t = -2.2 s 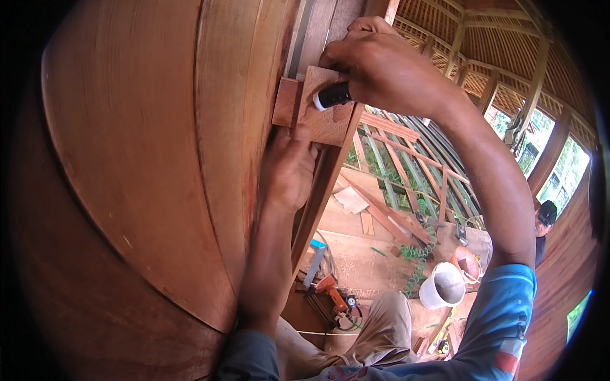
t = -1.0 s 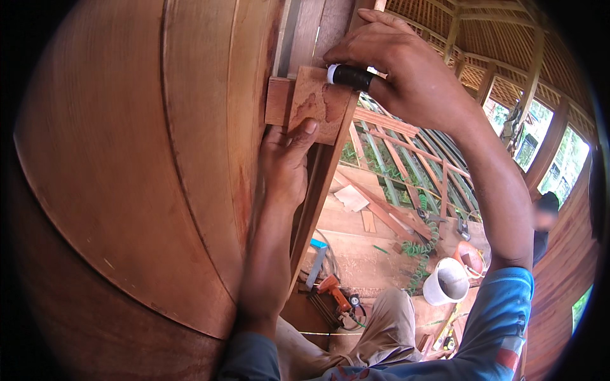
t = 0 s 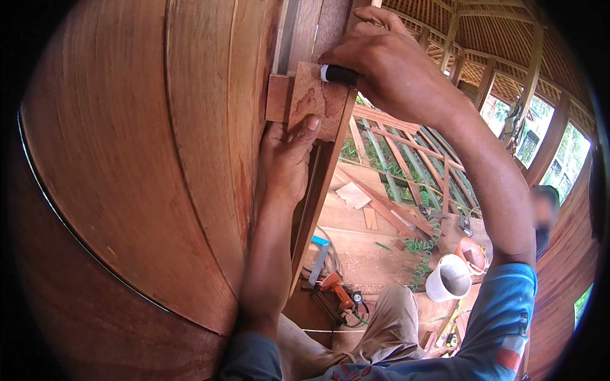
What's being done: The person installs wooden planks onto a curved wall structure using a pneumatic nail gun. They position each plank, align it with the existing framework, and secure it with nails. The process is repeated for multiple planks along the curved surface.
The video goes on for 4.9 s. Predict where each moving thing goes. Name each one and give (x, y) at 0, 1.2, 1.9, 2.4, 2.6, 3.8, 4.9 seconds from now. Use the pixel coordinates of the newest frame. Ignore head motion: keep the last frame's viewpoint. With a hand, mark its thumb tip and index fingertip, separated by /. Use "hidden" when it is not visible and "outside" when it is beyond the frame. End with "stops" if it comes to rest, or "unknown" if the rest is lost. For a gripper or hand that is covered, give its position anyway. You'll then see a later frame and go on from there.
small square wooden block: (317, 101) (317, 99) (317, 103) (318, 102) (318, 103) (296, 104) (285, 97)
short reddish wooden plank: (281, 99) (281, 97) (282, 99) (283, 98) (283, 98) (265, 98) (260, 96)
left hand: (314, 120)/(304, 99) (315, 120)/(306, 100) (315, 120)/(305, 96) (303, 119)/(299, 107) (303, 118)/(300, 107) (292, 118)/(286, 95) (289, 118)/(280, 96)
right hand: (342, 73)/(336, 74) (327, 77)/(297, 57) (336, 81)/(293, 58) (338, 83)/(293, 60) (339, 81)/(292, 59) (329, 316)/(345, 303) (324, 323)/(343, 312)

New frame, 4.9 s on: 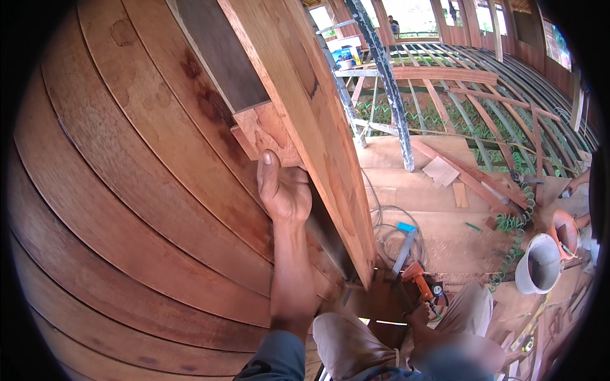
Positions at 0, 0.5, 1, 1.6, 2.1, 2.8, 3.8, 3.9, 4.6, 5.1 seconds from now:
small square wooden block: (267, 132) (244, 132) (240, 134) (260, 135) (265, 137) stops
orange pneumatic nail gun: (416, 278) (418, 279) (417, 277) (407, 284) (423, 255) (397, 161) (392, 157) stops
left hand: (266, 156)/(272, 128) (255, 151)/(251, 131) (260, 153)/(257, 132) (261, 156)/(263, 132) (264, 159)/(267, 131) stops
right hand: (404, 316)/(425, 304) (437, 296)/(441, 298) (419, 294)/(423, 288) (407, 296)/(414, 291) (424, 272)/(419, 260) (400, 193)/(387, 184) (400, 185)/(380, 182) (398, 185)/(380, 182) (397, 189)/(372, 170) (397, 186)/(371, 172)

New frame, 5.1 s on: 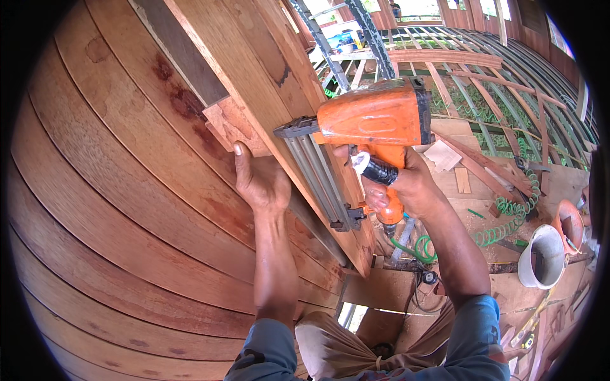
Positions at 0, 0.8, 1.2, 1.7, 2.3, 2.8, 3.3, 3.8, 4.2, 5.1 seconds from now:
small square wooden block: (235, 127) (235, 125) (238, 124) (243, 123) (252, 134) (260, 136) (262, 137) (259, 130) (257, 132) hidden
short reddish wooden plank: (216, 135) (217, 135) (217, 135) (222, 133) (224, 134) (229, 131) (231, 132) (230, 131) (226, 132) hidden
orange pneumatic nail gun: (367, 133) (368, 134) (385, 149) (398, 156) (406, 147) (411, 151) (393, 120) (395, 128) (383, 116) (371, 109)
right hand: (370, 170)/(344, 154) (365, 166)/(346, 159) (378, 170)/(360, 158) (395, 171)/(374, 161) (402, 167)/(379, 152) (411, 168)/(386, 152) (391, 140)/(364, 122) (394, 144)/(367, 128) (382, 140)/(355, 126) (378, 131)/(345, 120)

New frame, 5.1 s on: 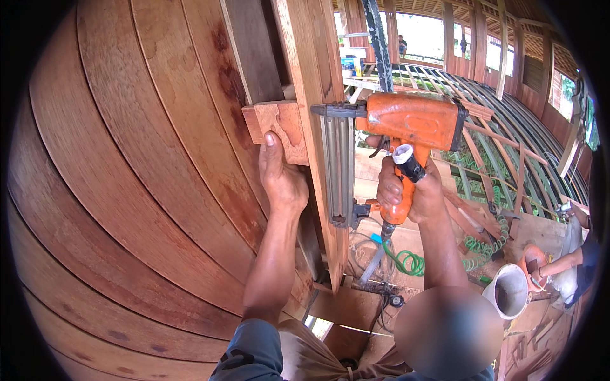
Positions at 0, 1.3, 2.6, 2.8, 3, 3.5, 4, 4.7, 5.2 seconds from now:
small square wooden block: hidden hidden (281, 132) (281, 132) (280, 132) (280, 131) (285, 135) (345, 260) (290, 230)
short reddish wooden plank: hidden hidden (252, 124) (252, 124) (251, 124) (252, 124) (251, 126) (274, 125) (274, 125)
orange pneumatic nail gun: (400, 138) (401, 134) (404, 133) (404, 134) (403, 133) (403, 131) (431, 167) (434, 187) (415, 165)
right hand: (405, 157)/(373, 142) (398, 155)/(371, 139) (398, 157)/(370, 139) (398, 158)/(371, 141) (399, 158)/(370, 142) (400, 160)/(378, 148) (423, 184)/(402, 164) (432, 204)/(411, 183) (411, 183)/(389, 163)

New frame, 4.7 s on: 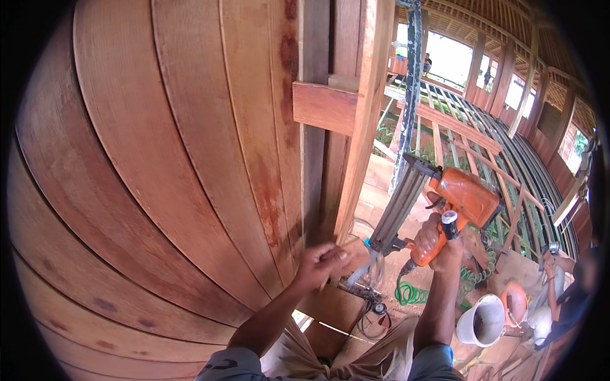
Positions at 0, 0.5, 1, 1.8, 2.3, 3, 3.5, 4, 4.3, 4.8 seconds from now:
small square wooden block: (349, 258) (309, 218) (317, 179) (313, 185) (315, 186) (320, 193) (328, 196) (318, 191) stops
orange pneumatic nail gun: (452, 205) (443, 180) (429, 166) (428, 164) (429, 164) (437, 176) (436, 182) (434, 182) (427, 179) (425, 178)
left hand: (339, 249)/(340, 247) (306, 157)/(320, 160) (316, 107)/(330, 120) (308, 114)/(323, 121) (308, 116)/(321, 118) (322, 124)/(333, 124) (336, 128)/(340, 129) (309, 118)/(323, 128) stops
right hand: (448, 219)/(430, 196) (439, 196)/(418, 173) (423, 190)/(405, 166) (421, 187)/(403, 163) (421, 187)/(403, 170) (432, 192)/(410, 173) (431, 201)/(410, 181) (430, 200)/(410, 179) (421, 200)/(403, 179) (424, 193)/(399, 176)

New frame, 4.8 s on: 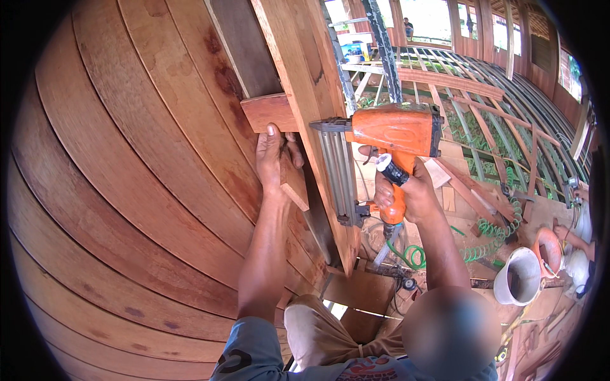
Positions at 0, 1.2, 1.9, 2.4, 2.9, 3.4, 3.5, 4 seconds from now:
small square wooden block: (295, 185) (295, 184) (295, 184) (296, 184) (296, 185) (309, 182) (309, 182) (309, 189)
orange pneumatic nail gun: (388, 146) (385, 147) (387, 136) (386, 136) (409, 148) (433, 213) (432, 215) (431, 258)
left hand: (268, 125)/(284, 129) (268, 125)/(282, 127) (268, 125)/(283, 128) (269, 124)/(284, 127) (268, 124)/(283, 126) (299, 126)/(302, 131) (300, 125)/(303, 130) (294, 129)/(302, 135)
right hand: (387, 162)/(365, 151) (381, 169)/(365, 157) (388, 154)/(365, 143) (382, 159)/(362, 144) (406, 164)/(380, 152) (428, 230)/(422, 218) (428, 233)/(423, 223) (424, 257)/(423, 263)

